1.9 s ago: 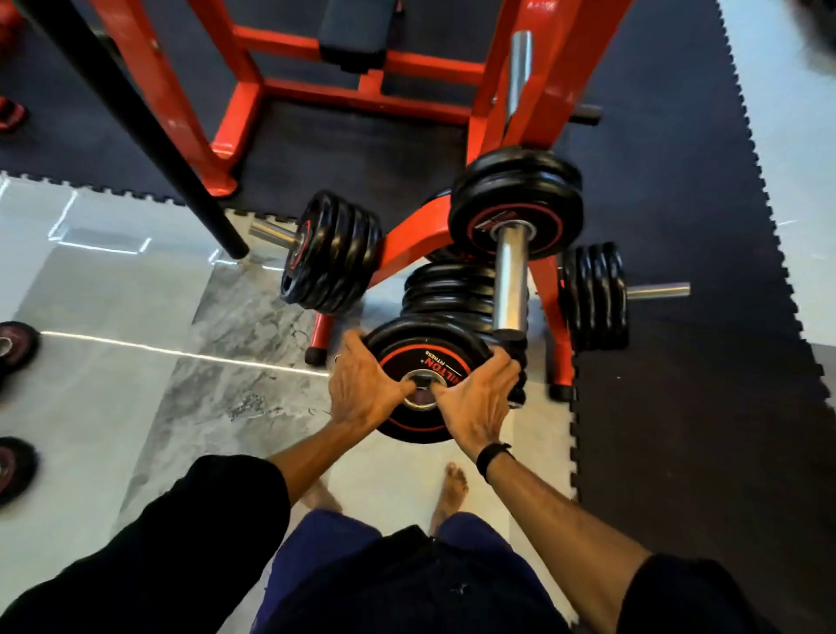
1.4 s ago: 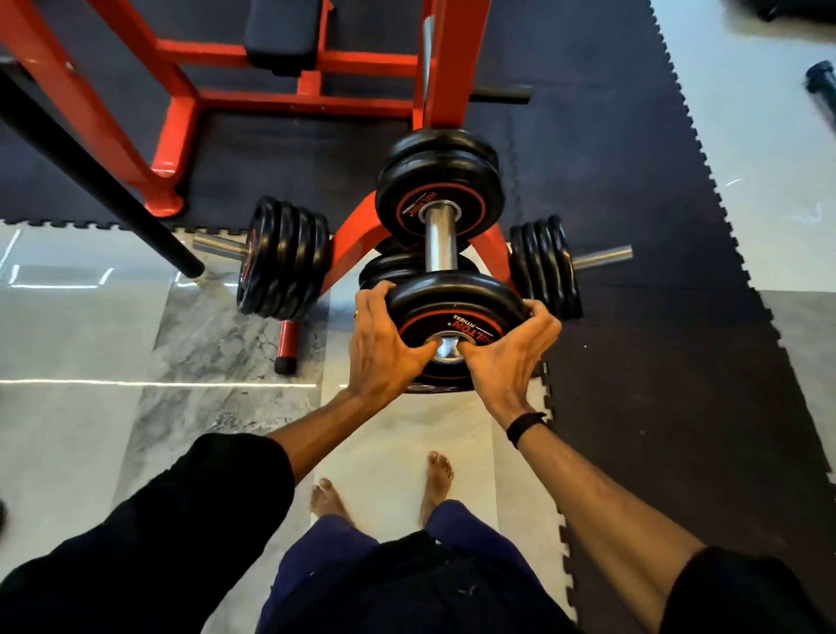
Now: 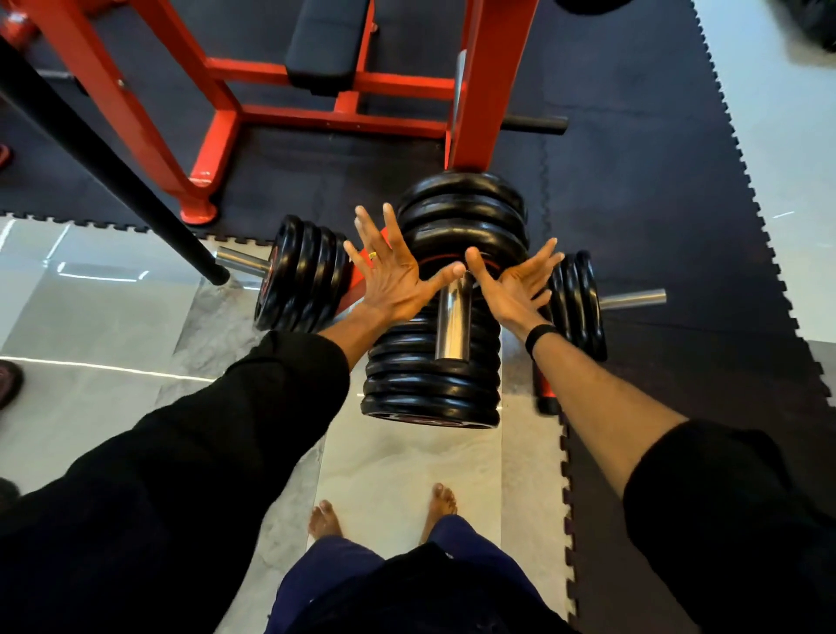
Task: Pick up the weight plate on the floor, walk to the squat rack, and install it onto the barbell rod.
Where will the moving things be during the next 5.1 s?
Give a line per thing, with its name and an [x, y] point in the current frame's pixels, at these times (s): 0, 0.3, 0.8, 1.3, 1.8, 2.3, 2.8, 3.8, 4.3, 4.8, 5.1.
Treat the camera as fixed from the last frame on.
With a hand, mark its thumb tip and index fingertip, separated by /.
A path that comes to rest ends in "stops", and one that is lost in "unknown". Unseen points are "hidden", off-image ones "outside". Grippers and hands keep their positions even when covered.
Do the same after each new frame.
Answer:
black weight plate with red ring: [462, 248] [462, 249] [456, 265] stops
left hand: [464, 271]/[389, 211] [466, 277]/[388, 213] [329, 363]/[311, 371] outside outside outside outside outside outside outside outside
right hand: [463, 254]/[545, 241] [466, 259]/[544, 245] [335, 357]/[371, 314] outside outside outside outside outside outside outside outside

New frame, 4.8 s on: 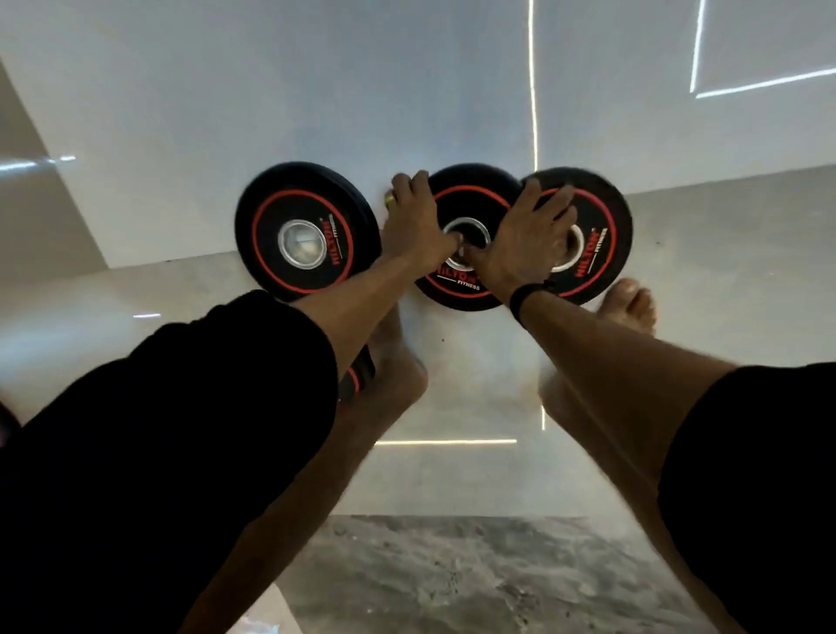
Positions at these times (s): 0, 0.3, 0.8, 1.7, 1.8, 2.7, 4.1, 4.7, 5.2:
right hand: [465, 244]/[532, 190] [486, 244]/[533, 186] unknown

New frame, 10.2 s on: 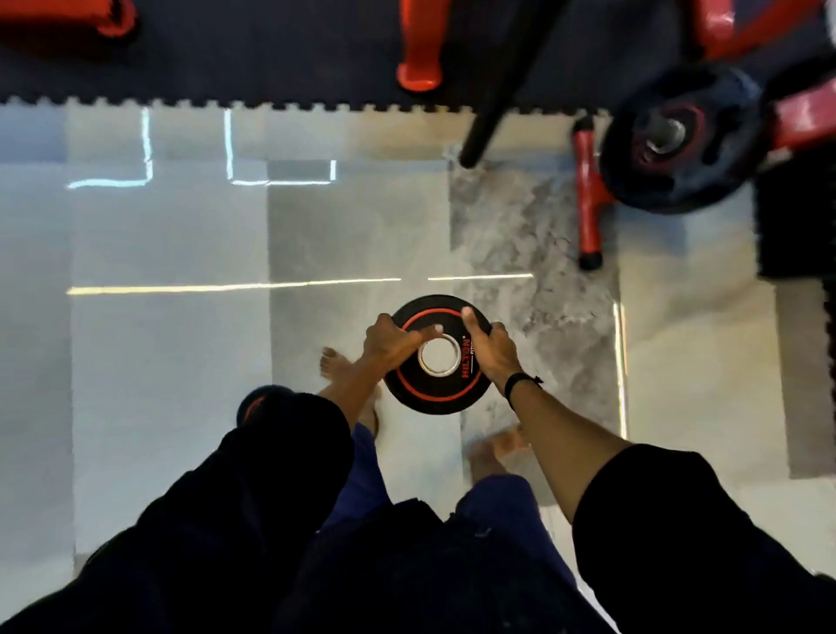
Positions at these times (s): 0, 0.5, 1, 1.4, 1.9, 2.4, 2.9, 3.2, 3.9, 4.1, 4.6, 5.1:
black weight plate with red ring: [439, 354] [723, 466] outside outside outside outside hidden hidden hidden hidden hidden hidden
left hand: [443, 321]/[399, 326] outside/[740, 420] outside unknown
right hand: [467, 307]/[476, 330] outside/[799, 475] outside unknown

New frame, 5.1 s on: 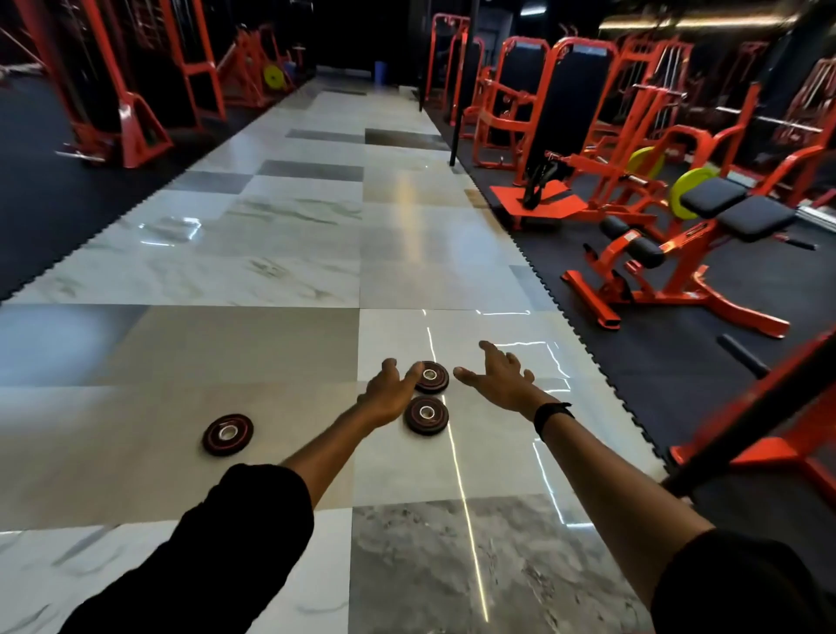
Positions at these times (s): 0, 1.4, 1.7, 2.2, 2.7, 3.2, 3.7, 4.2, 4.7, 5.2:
black weight plate with red ring: [426, 416] [426, 416] [426, 416] [426, 416] [426, 416] [425, 414] [427, 367] [432, 297] [410, 313] [382, 400]
left hand: [422, 361]/[396, 360] [444, 273]/[430, 286] [436, 266]/[424, 279] [423, 290]/[416, 303] [424, 388]/[410, 397] [424, 414]/[403, 416] [425, 366]/[404, 367] [429, 297]/[404, 298] [410, 315]/[389, 333] [385, 405]/[387, 447]
right hand: [457, 366]/[483, 342] [470, 263]/[481, 262] [454, 259]/[462, 260] [442, 278]/[444, 280] [433, 377]/[437, 378] [428, 414]/[431, 403] [432, 365]/[439, 357] [434, 296]/[438, 287] [410, 309]/[395, 299] [380, 402]/[340, 402]

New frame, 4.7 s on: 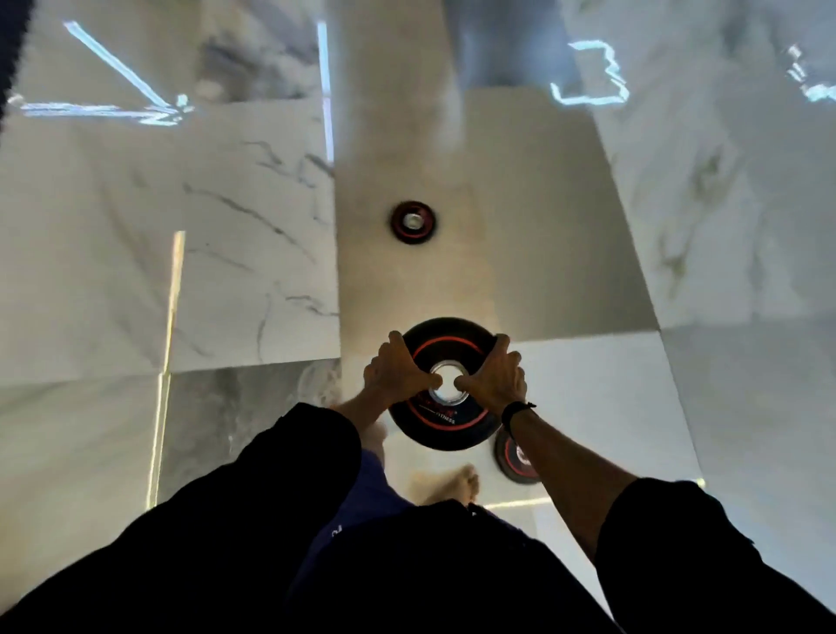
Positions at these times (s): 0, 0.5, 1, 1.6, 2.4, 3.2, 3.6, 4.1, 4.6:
black weight plate with red ring: [448, 383] [203, 336] outside outside outside outside outside outside outside
left hand: [440, 383]/[403, 348] [178, 339]/[126, 349] outside outside outside outside outside outside outside
right hand: [458, 384]/[491, 352] [191, 333]/[196, 277] outside outside outside outside outside outside outside

